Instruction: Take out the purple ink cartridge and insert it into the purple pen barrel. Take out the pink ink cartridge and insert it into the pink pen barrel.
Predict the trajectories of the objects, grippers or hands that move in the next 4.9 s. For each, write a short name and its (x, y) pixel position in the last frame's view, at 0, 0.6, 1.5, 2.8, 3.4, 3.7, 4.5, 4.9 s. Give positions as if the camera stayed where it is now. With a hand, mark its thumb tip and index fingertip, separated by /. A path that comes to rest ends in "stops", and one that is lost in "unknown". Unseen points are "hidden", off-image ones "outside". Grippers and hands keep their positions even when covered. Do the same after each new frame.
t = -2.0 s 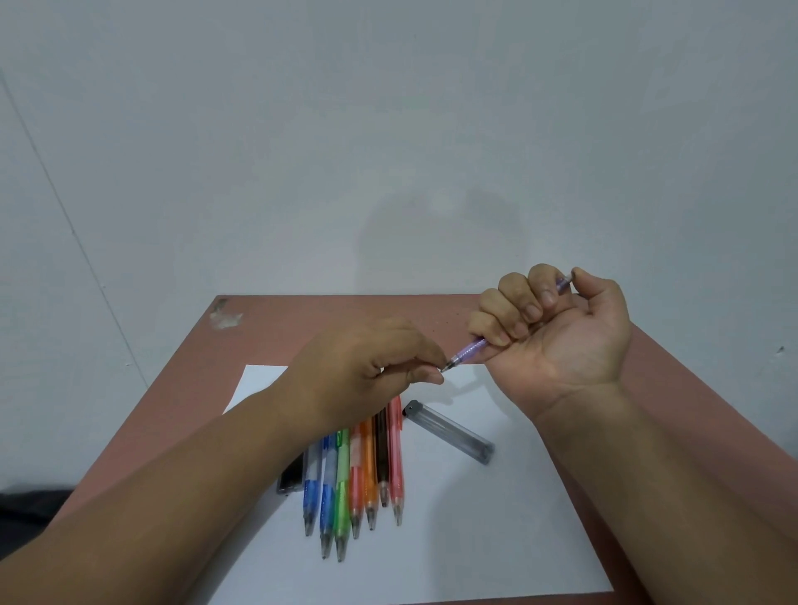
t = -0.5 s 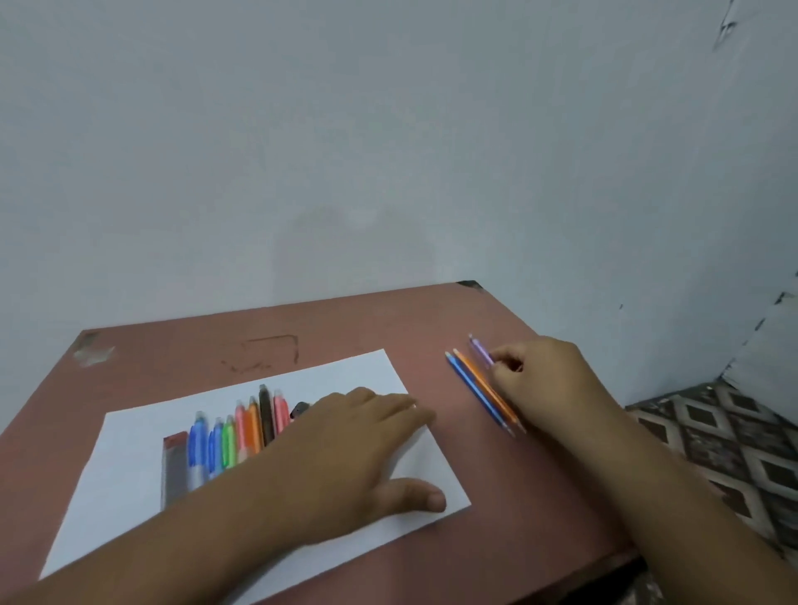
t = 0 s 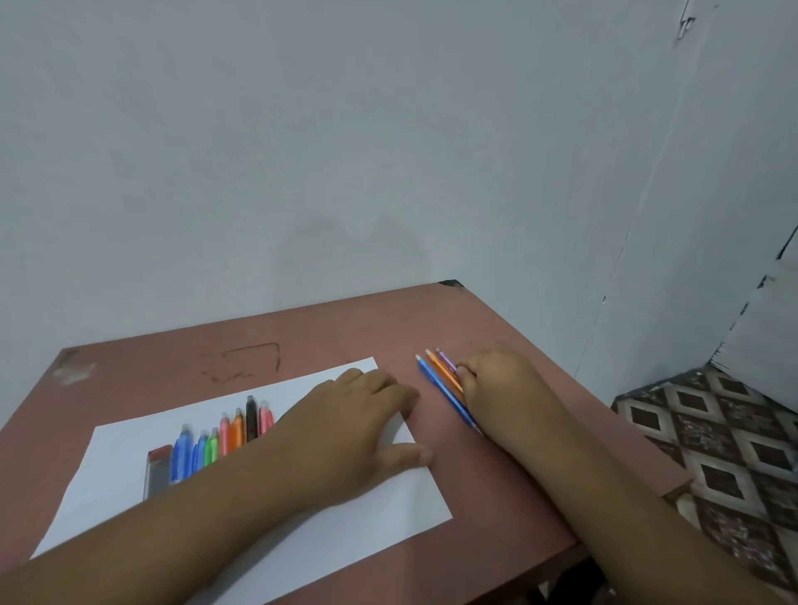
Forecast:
pink mechanical pencil: (267, 424) (267, 424) (261, 457) (192, 358) (183, 360) stops
small clear pencil cap: hidden hidden hidden (289, 331) hidden hidden (303, 378) (303, 378)
left hand: (432, 450)/(421, 394) (239, 444)/(242, 385) (212, 368)/(196, 419) (211, 367)/(224, 357) (188, 365)/(201, 358) (191, 368)/(205, 357) (203, 370)/(213, 364) (203, 371)/(216, 362)
right hand: (464, 369)/(465, 378) (336, 416)/(325, 414) (307, 451)/(292, 444) (294, 330)/(285, 323) (310, 372)/(310, 381) (304, 372)/(303, 374) (317, 377)/(308, 378) (314, 362)/(305, 360)

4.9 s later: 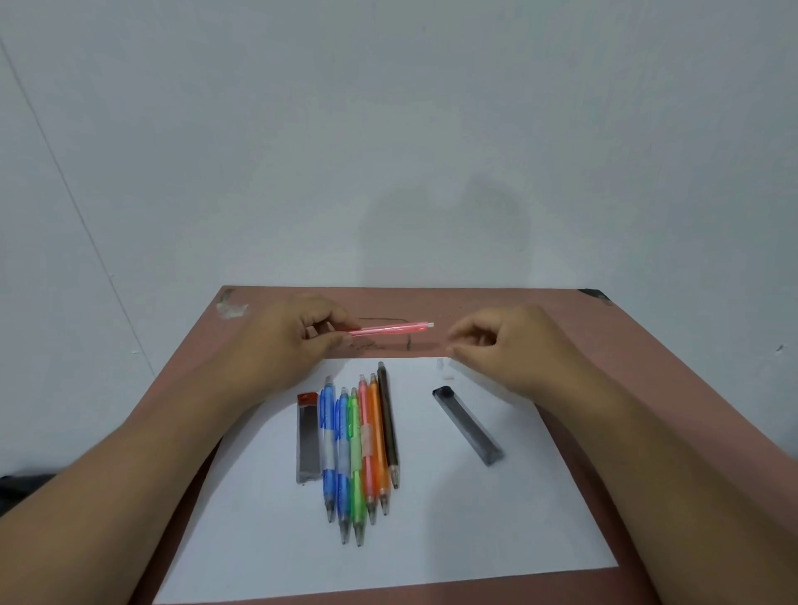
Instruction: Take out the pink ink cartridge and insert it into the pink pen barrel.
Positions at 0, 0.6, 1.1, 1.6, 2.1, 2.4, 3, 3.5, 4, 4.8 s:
pink mechanical pencil: (377, 331) (402, 329) (403, 349) (411, 359) stops
clear lead case with black lid: (468, 425) (468, 425) (468, 425) (468, 425) (470, 425) (450, 391) (436, 361) (441, 325) (431, 323) (449, 307)
left hand: (347, 334)/(362, 329) (363, 334)/(374, 325) (363, 343)/(371, 348) (345, 334)/(365, 337) (376, 338)/(379, 340) (397, 359)/(416, 340) (397, 328)/(412, 323) (388, 325)/(407, 317) (396, 335)/(415, 333) (400, 333)/(408, 329)
right hand: (453, 350)/(447, 346) (451, 322)/(439, 312) (449, 342)/(435, 342) (455, 339)/(440, 332) (443, 413)/(482, 396) (426, 376)/(442, 370) (421, 363)/(423, 345) (447, 339)/(419, 311) (458, 323)/(424, 307) (469, 316)/(436, 292)

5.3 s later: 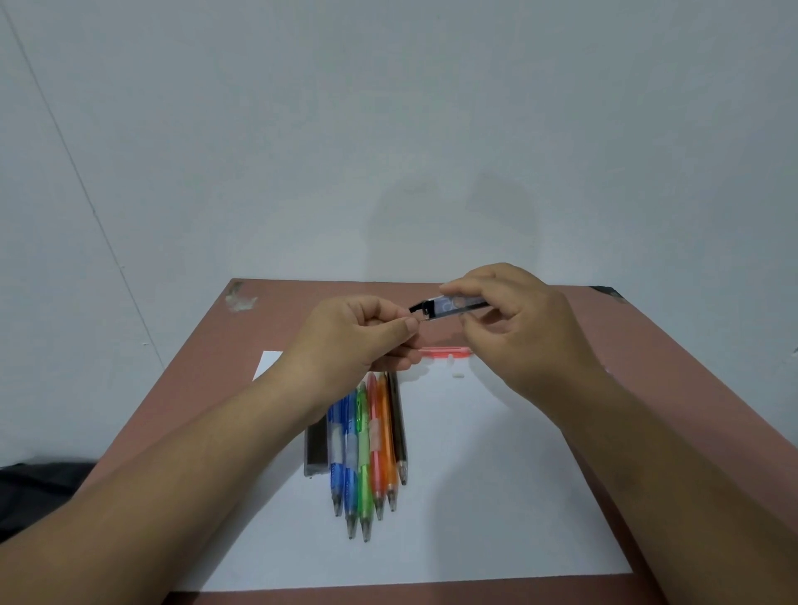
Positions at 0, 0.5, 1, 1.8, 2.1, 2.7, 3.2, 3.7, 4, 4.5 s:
pink mechanical pencil: (429, 353) (429, 353) (429, 353) (429, 353) (429, 353) (429, 353) (429, 353) (426, 349) (423, 333) (410, 302)
clear lead case with black lid: (456, 303) (470, 298) (481, 302) (460, 327) (453, 383) (469, 417) stops
thin pencil lead: hidden hidden hidden hidden hidden (426, 323) (448, 309) (448, 304) (457, 296) (487, 257)
left hand: (408, 324)/(415, 330) (387, 314)/(391, 324) (348, 295)/(356, 304) (346, 296)/(352, 306) (353, 300)/(358, 310) (397, 323)/(399, 325) (400, 312)/(405, 320) (404, 336)/(407, 345) (402, 325)/(406, 336) (382, 311)/(402, 308)
right hand: (477, 313)/(444, 289) (485, 312)/(455, 284) (475, 311)/(465, 290) (443, 324)/(452, 274) (444, 389)/(410, 347) (443, 334)/(430, 320) (459, 309)/(446, 310) (460, 307)/(447, 307) (465, 300)/(455, 300) (485, 264)/(485, 260)

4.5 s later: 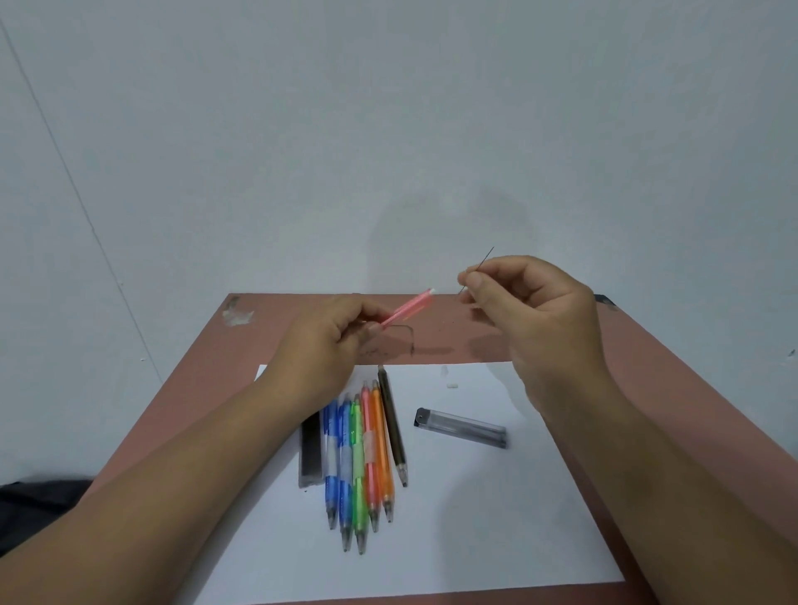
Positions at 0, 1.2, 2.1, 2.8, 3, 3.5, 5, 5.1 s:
tiny white pencil eraser: (453, 385) (453, 385) (453, 385) (453, 385) (453, 385) (453, 385) (441, 318) (442, 316)
right hand: (473, 277)/(473, 273) (434, 311)/(424, 303) (433, 313)/(423, 305) (426, 321)/(419, 307) (430, 320)/(421, 306) (457, 319)/(449, 320) (449, 323)/(448, 330) (451, 321)/(452, 328)

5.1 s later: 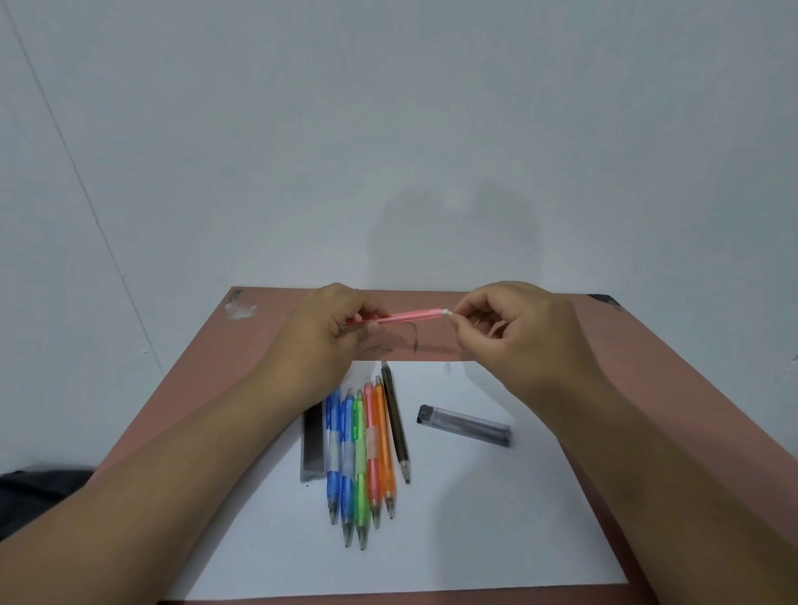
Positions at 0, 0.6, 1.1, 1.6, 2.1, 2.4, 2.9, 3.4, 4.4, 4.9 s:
pink mechanical pencil: (393, 318) (396, 319) (396, 325) (386, 316) (387, 313) (387, 313) (389, 314) (409, 316) (512, 322) (509, 324)
small clear pencil cap: (446, 368) (446, 368) (446, 368) (445, 366) (454, 313) (450, 311) (446, 314) (483, 305) (568, 284) (566, 285)
tiny white pencil eraser: (448, 313) (449, 319) (448, 330) (439, 319) (441, 313) hidden hidden hidden hidden hidden
left hand: (374, 322)/(392, 316) (373, 322)/(391, 315) (363, 323)/(387, 315) (355, 312)/(377, 307) (361, 313)/(379, 305) (362, 315)/(381, 305) (360, 313)/(380, 304) (387, 329)/(402, 310) (393, 304)/(427, 345) (410, 323)/(451, 367)
right hand: (456, 318)/(458, 325) (459, 322)/(458, 330) (459, 327)/(453, 339) (447, 369)/(444, 368) (454, 315)/(456, 305) (455, 313)/(455, 303) (454, 316)/(453, 313) (464, 293)/(451, 311) (563, 276)/(552, 302) (560, 275)/(545, 306)

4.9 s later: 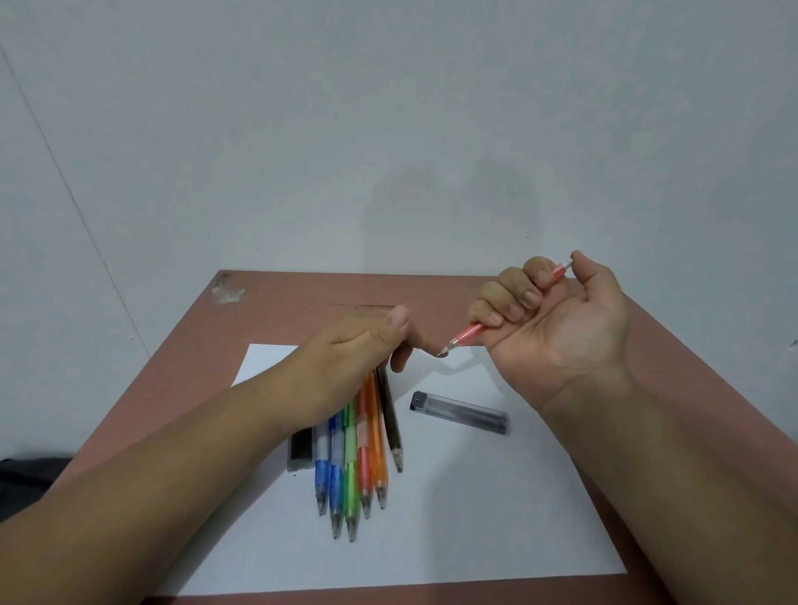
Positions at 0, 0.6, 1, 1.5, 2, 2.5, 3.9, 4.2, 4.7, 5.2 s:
left hand: (402, 305)/(446, 352) (404, 308)/(446, 350) (407, 312)/(448, 347) (408, 326)/(446, 350) (417, 368)/(449, 356) (426, 365)/(449, 352) (418, 356)/(446, 349) stops

